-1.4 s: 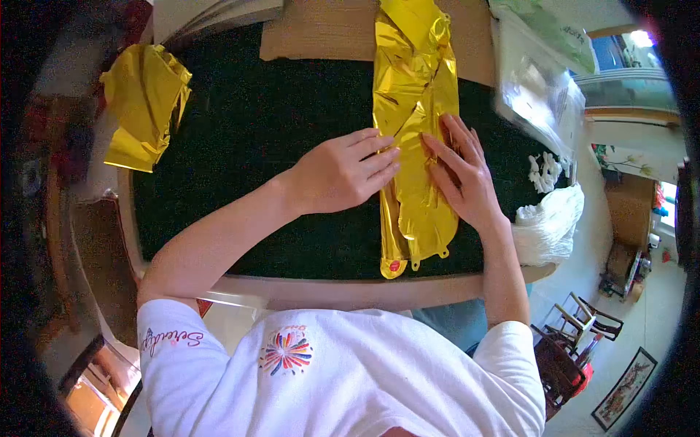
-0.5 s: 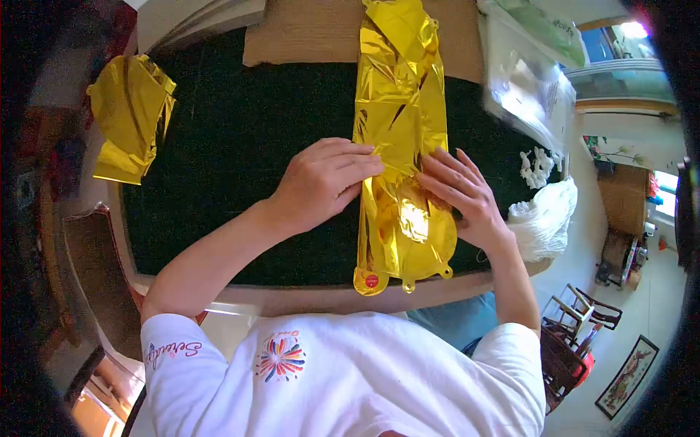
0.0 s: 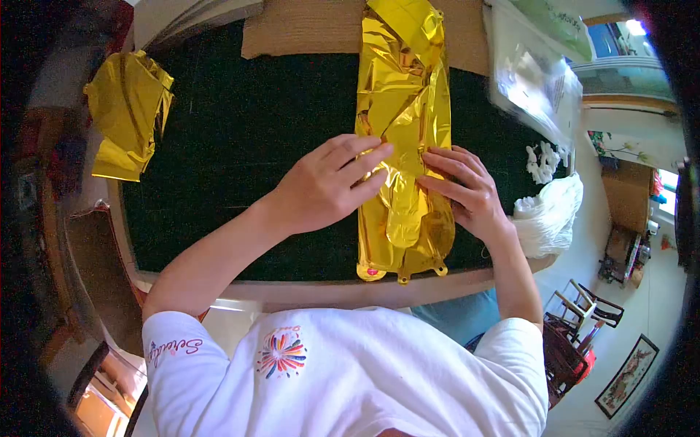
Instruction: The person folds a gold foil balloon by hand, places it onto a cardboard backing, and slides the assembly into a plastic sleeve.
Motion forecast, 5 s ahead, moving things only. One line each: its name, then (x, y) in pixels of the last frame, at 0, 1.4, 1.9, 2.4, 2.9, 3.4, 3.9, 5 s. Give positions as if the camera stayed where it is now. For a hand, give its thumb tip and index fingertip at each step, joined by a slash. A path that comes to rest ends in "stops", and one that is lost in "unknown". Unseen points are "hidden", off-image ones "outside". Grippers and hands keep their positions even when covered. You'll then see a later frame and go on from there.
gold foil balloon: (406, 140) (413, 89) (414, 83) (411, 95) (408, 84) (404, 89) (403, 86) (400, 83)
left hand: (364, 184)/(377, 170) (374, 124)/(363, 95) (379, 119)/(352, 75) (375, 119)/(345, 74) (380, 119)/(356, 70) (357, 138)/(345, 97) (342, 95)/(352, 68) (355, 48)/(361, 26)
right hand: (436, 195)/(423, 178) (454, 119)/(461, 79) (392, 83)/(381, 46) (372, 63)/(356, 58) (376, 92)/(358, 59) (375, 91)/(362, 55) (373, 91)/(367, 54) (373, 102)/(361, 66)

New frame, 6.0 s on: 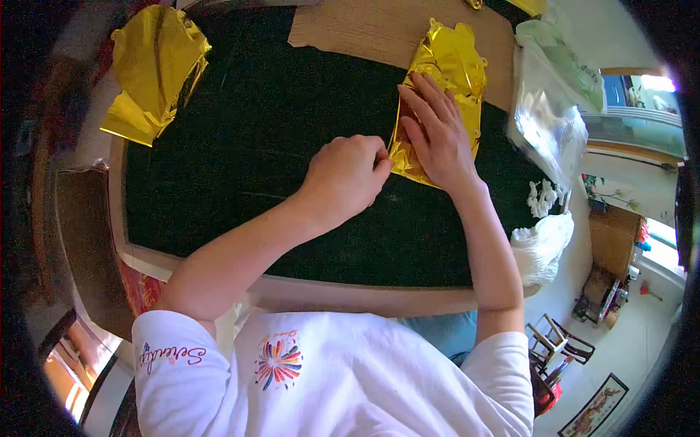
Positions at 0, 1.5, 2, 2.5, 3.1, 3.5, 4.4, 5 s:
gold foil balloon: (442, 106) (441, 106) (440, 106) (440, 105) (447, 111) (447, 110) (423, 139) (419, 147)
left hand: (385, 166)/(380, 171) (406, 62)/(418, 51) (413, 57)/(414, 31) (405, 62)/(416, 51) (387, 175)/(401, 162) (389, 161)/(403, 149) (362, 206)/(376, 192) (376, 196)/(396, 179)

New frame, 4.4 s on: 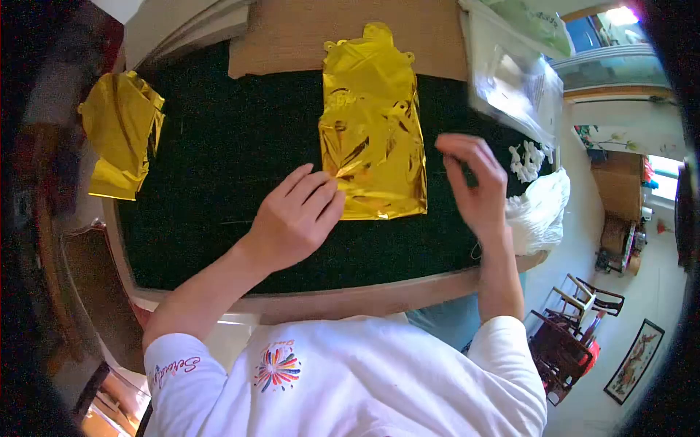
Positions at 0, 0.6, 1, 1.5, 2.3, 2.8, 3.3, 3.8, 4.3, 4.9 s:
gold foil balloon: (372, 133) (369, 142) (369, 143) (367, 138) (369, 139) (368, 140) (372, 138) (373, 135) (370, 145) (368, 170)
left hand: (327, 213)/(337, 197) (336, 201)/(349, 180) (344, 200)/(355, 179) (342, 204)/(354, 179) (341, 203)/(353, 177) (343, 208)/(354, 172) (335, 225)/(355, 205) (326, 197)/(346, 176) (313, 174)/(331, 161) (317, 205)/(331, 189)
right hand: (450, 160)/(442, 145) (428, 205)/(413, 189) (415, 65)/(416, 45) (387, 70)/(382, 46) (443, 95)/(446, 76) (420, 199)/(399, 182) (419, 202)/(398, 183) (420, 201)/(395, 182) (438, 197)/(414, 171) (417, 209)/(399, 189)

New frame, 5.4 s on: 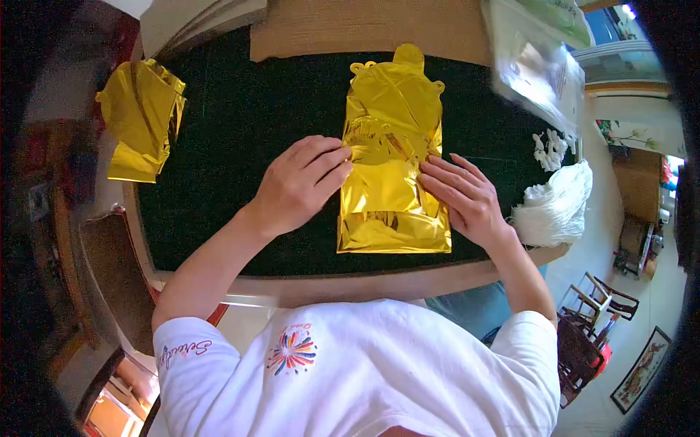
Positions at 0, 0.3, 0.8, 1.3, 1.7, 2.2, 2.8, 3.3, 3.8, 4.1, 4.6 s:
gold foil balloon: (395, 157) (397, 148) (409, 106) (390, 95) (387, 93) (386, 91) (387, 89) (385, 85) (386, 84) (383, 83) (375, 86)
left hand: (333, 175)/(346, 162) (338, 167)/(349, 154) (343, 141)/(344, 107) (344, 134)/(335, 93) (339, 128)/(329, 92) (341, 125)/(327, 87) (343, 119)/(329, 85) (341, 114)/(326, 80) (341, 113)/(328, 79) (340, 111)/(327, 79) (306, 105)/(311, 59)
right hand: (442, 194)/(422, 174) (436, 198)/(434, 165) (446, 144)/(443, 126) (434, 117)/(447, 77) (427, 121)/(440, 76) (428, 118)/(439, 81) (428, 107)/(442, 84) (426, 106)/(434, 109) (429, 103)/(442, 88) (402, 141)/(395, 109) (428, 104)/(406, 79)

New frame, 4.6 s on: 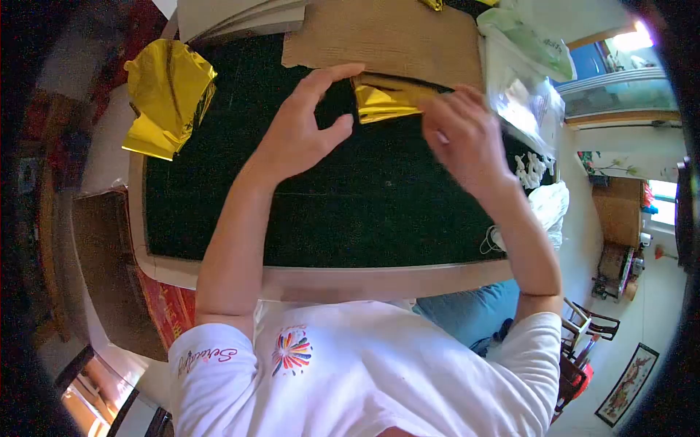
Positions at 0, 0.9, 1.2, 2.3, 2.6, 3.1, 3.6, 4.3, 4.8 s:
gold foil balloon: (396, 99) (400, 134) (393, 125) (393, 145) (393, 143) (397, 145) stops
left hand: (338, 107)/(348, 70) (355, 115)/(367, 88) (362, 79)/(357, 72) (384, 205)/(392, 194) (383, 196)/(383, 190) (383, 154)/(395, 145) (383, 155)/(393, 143) (385, 164)/(395, 149) (390, 175)/(397, 160)
right hand: (435, 118)/(421, 96) (449, 119)/(426, 83) (432, 101)/(430, 86) (440, 122)/(426, 115) (434, 132)/(422, 128) (435, 137)/(425, 135) (414, 200)/(411, 185) stops

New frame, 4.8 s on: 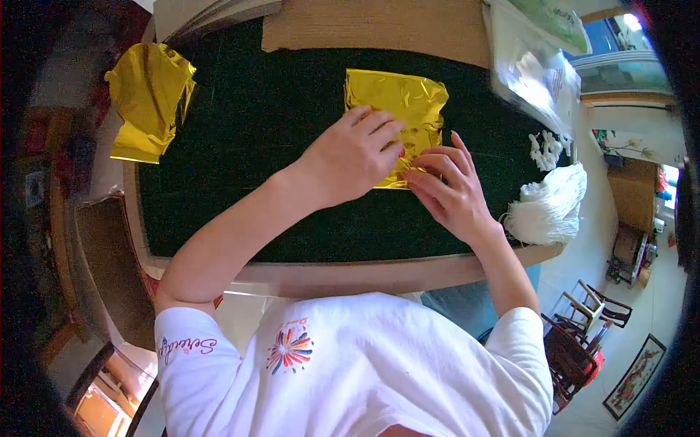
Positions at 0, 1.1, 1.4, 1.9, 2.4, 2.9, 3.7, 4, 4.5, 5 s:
gold foil balloon: (396, 127) (396, 133) (395, 135) (397, 134) (397, 139) (398, 139) (393, 143) stops
left hand: (387, 160)/(394, 144) (394, 164)/(403, 149) (392, 166)/(406, 147) (395, 166)/(412, 134) (365, 120)/(374, 88) (366, 98)/(355, 83) (348, 101)/(351, 88) (349, 105)/(353, 97) (351, 112)/(360, 100) (351, 110)/(358, 100)
right hand: (416, 186)/(407, 175) (438, 101)/(433, 79) (437, 95)/(431, 79) (432, 105)/(421, 82) (411, 111)/(396, 74) (416, 103)/(406, 76) (418, 110)/(401, 84) (433, 97)/(416, 78) (437, 109)/(428, 84) (431, 127)/(428, 97)

